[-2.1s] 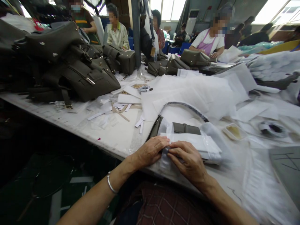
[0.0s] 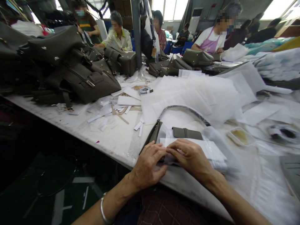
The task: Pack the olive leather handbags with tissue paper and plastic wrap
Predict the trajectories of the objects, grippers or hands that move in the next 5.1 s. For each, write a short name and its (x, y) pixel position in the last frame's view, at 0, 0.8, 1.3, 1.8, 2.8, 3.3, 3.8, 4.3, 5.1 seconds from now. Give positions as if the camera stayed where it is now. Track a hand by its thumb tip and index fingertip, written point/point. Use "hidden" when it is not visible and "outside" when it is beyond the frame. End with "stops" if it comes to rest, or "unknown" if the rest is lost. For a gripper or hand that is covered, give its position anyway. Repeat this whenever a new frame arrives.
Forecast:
olive handbag in plastic wrap: (187, 145) (187, 144) (188, 147) (190, 147) (190, 148) (186, 149) (186, 153) (186, 153) (187, 151)
left hand: (166, 163)/(169, 155) (169, 160)/(174, 159) (170, 165)/(176, 156) (173, 167)/(178, 157) (169, 164)/(178, 158) (168, 166)/(175, 158) stops
right hand: (169, 150)/(168, 153) (168, 146)/(169, 149) (192, 145)/(190, 146) outside outside (179, 162)/(183, 168) (172, 151)/(170, 152) (166, 150)/(167, 147) (168, 142)/(169, 138)

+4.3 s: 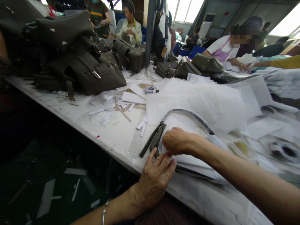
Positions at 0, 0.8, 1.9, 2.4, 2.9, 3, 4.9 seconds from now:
olive handbag in plastic wrap: (190, 160) (191, 158) (188, 150) (190, 152) (193, 155) (193, 155) (194, 175)
left hand: (168, 170)/(177, 162) (169, 170)/(178, 163) (215, 182)/(211, 149) (212, 180)/(215, 157) (193, 175)/(196, 148) (188, 173)/(190, 145) (139, 128)/(138, 128)
right hand: (169, 154)/(170, 151) (171, 146)/(173, 142) (219, 151)/(210, 150) (222, 155)/(216, 161) (204, 174)/(206, 151) (203, 173)/(205, 152) unknown

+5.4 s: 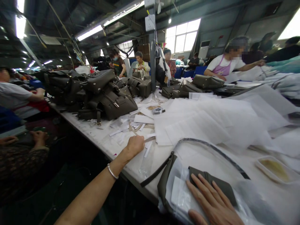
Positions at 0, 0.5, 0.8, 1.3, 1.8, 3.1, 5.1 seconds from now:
paper strip: (150, 139) (150, 139) (192, 171) (196, 150) (194, 152) (195, 156) hidden
left hand: (147, 144)/(144, 140) (146, 143)/(144, 149) (181, 176)/(178, 182) (191, 160)/(188, 168) (191, 164)/(189, 168) (189, 170)/(189, 172) (160, 112)/(159, 109)
right hand: (191, 208)/(186, 181) (199, 195)/(193, 176) (186, 175)/(183, 167) (191, 153)/(188, 154) (193, 151)/(190, 150) (198, 149)/(196, 147) unknown

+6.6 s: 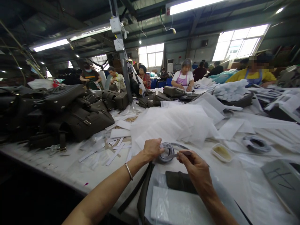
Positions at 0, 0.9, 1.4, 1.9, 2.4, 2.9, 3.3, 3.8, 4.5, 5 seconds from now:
paper strip: (186, 153) (182, 156) (171, 149) (176, 150) (178, 150) (179, 154) (175, 152) (180, 150) (191, 157) (178, 148)
coiled wrapped strap: (165, 153) (167, 153) (168, 154) (167, 158) (169, 154) (171, 151) (175, 154) (179, 160) (182, 162) (182, 160)
left hand: (162, 149)/(160, 146) (165, 149)/(165, 145) (166, 151)/(167, 144) (166, 153)/(167, 148) (168, 149)/(169, 141) (169, 147)/(169, 144) (174, 148)/(174, 145) (173, 144)/(173, 158) (181, 159)/(177, 154) (179, 154)/(179, 148)
right hand: (179, 154)/(179, 153) (174, 156)/(175, 157) (173, 145)/(175, 146) (178, 148)/(179, 147) (175, 151)/(176, 153) (176, 153)/(176, 156) (178, 147)/(176, 150) (179, 145)/(180, 150) (187, 157)/(187, 159) (181, 152)/(177, 152)

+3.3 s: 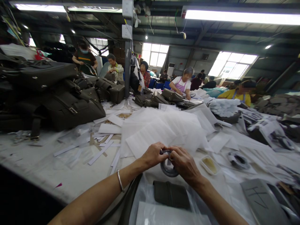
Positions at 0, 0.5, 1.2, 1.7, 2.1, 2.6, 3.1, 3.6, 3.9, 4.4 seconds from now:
paper strip: (169, 161) (174, 158) (184, 168) (172, 157) (175, 160) (171, 156) (172, 152) (175, 158) (174, 158) (174, 161)
coiled wrapped strap: (170, 164) (174, 171) (174, 172) (176, 170) (173, 166) (169, 166) (171, 168) (173, 165) stops
left hand: (168, 156)/(168, 152) (168, 152)/(164, 165) (172, 167)/(168, 161) (172, 163)/(173, 156) (173, 151)/(169, 163) (173, 156)/(169, 157) (170, 152)/(170, 154) (174, 159)/(171, 160) (176, 168)/(172, 161) (178, 172)/(176, 159)
right hand: (173, 156)/(170, 158) (174, 154)/(174, 159) (180, 167)/(180, 169) (175, 161)/(171, 160) (177, 161)/(174, 162) (178, 165)/(173, 166) (173, 164)/(170, 168) (176, 162)/(179, 163) (177, 163)/(178, 164) (177, 168)/(175, 162)

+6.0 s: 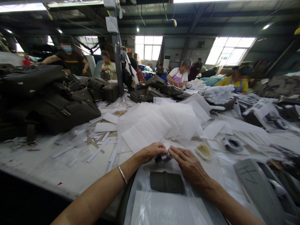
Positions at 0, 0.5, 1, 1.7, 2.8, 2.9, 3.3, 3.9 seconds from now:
paper strip: (166, 155) (166, 152) (169, 151) (170, 150) (168, 152) (168, 152) (166, 150) hidden
coiled wrapped strap: (163, 158) (162, 154) (165, 154) (166, 154) (169, 153) (168, 153) (162, 156) (165, 161)
right hand: (180, 159)/(168, 150) (292, 200)/(285, 191) outside outside (169, 154)/(175, 157) (168, 153)/(174, 157) (166, 152)/(175, 159) (170, 155)/(166, 150)

